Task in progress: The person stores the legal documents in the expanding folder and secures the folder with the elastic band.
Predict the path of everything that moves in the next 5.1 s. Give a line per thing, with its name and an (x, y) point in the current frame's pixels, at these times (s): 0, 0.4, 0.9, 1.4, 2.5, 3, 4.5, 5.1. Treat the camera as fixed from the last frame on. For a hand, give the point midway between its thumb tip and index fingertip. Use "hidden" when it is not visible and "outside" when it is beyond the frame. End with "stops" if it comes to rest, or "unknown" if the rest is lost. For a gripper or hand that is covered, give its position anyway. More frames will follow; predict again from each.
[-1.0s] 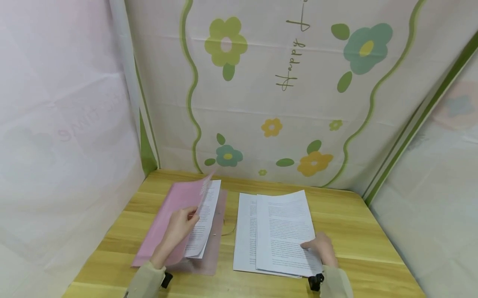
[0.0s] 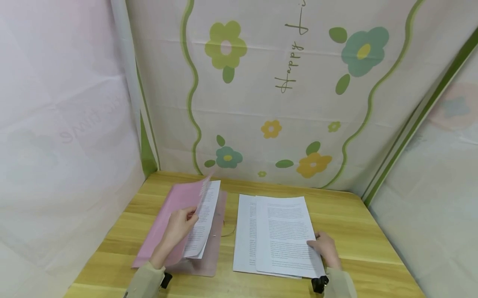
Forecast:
stack of printed documents: (286, 234) (287, 235) (287, 231) (281, 224) (263, 217) (257, 214) (246, 214) (241, 217)
right hand: (313, 244) (316, 243) (317, 243) (311, 238) (290, 231) (285, 225) (273, 224) (270, 225)

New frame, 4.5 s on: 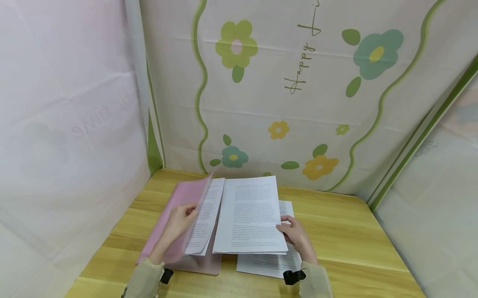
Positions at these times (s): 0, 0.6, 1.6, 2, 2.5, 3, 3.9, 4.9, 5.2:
stack of printed documents: (251, 214) (246, 218) (240, 219) (239, 221) (239, 222) (237, 220) (233, 222) (227, 221) (227, 220)
right hand: (278, 225) (275, 227) (265, 229) (264, 232) (263, 235) (262, 232) (261, 231) (253, 229) (254, 228)

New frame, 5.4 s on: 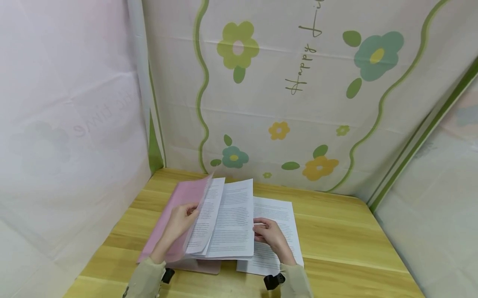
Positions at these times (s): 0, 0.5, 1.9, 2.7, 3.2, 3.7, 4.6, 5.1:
stack of printed documents: (227, 219) (225, 219) (224, 218) (219, 219) (218, 219) (217, 219) (214, 219) (213, 219)
right hand: (252, 227) (248, 226) (240, 225) (232, 225) (230, 225) (227, 226) (220, 226) (217, 225)

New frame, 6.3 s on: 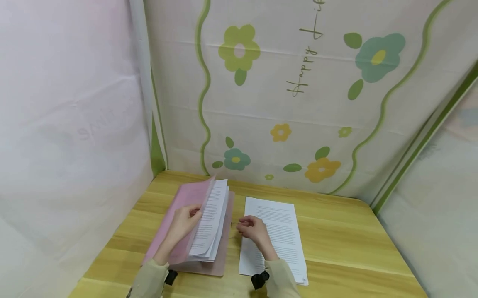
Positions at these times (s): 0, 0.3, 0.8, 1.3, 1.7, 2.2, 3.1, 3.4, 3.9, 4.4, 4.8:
right hand: (238, 227) (249, 228) (266, 232) (278, 238) (288, 242) (294, 246) (294, 251) (293, 251) (293, 249) (297, 249) (297, 248)

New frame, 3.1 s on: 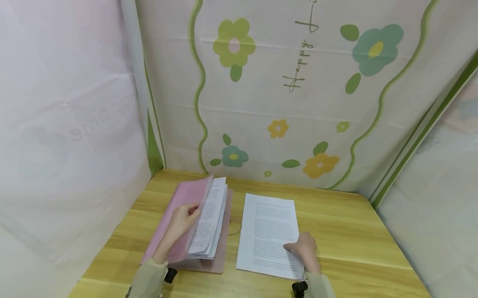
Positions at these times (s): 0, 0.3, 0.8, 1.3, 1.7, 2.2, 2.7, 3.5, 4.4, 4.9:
stack of printed documents: (270, 234) (269, 234) (268, 235) (268, 235) (268, 234) (273, 227) (274, 223) (265, 219) (250, 219) (245, 219)
right hand: (293, 248) (292, 248) (292, 245) (296, 245) (296, 244) (301, 240) (300, 237) (292, 232) (277, 230) (271, 229)

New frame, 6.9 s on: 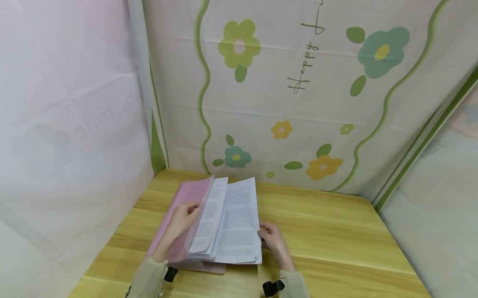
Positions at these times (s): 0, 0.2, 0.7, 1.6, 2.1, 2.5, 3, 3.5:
stack of printed documents: (234, 223) (234, 224) (230, 223) (228, 224) (225, 224) (223, 224) stops
right hand: (257, 230) (258, 230) (252, 229) (241, 229) (235, 229) (230, 229) (225, 230) (224, 227)

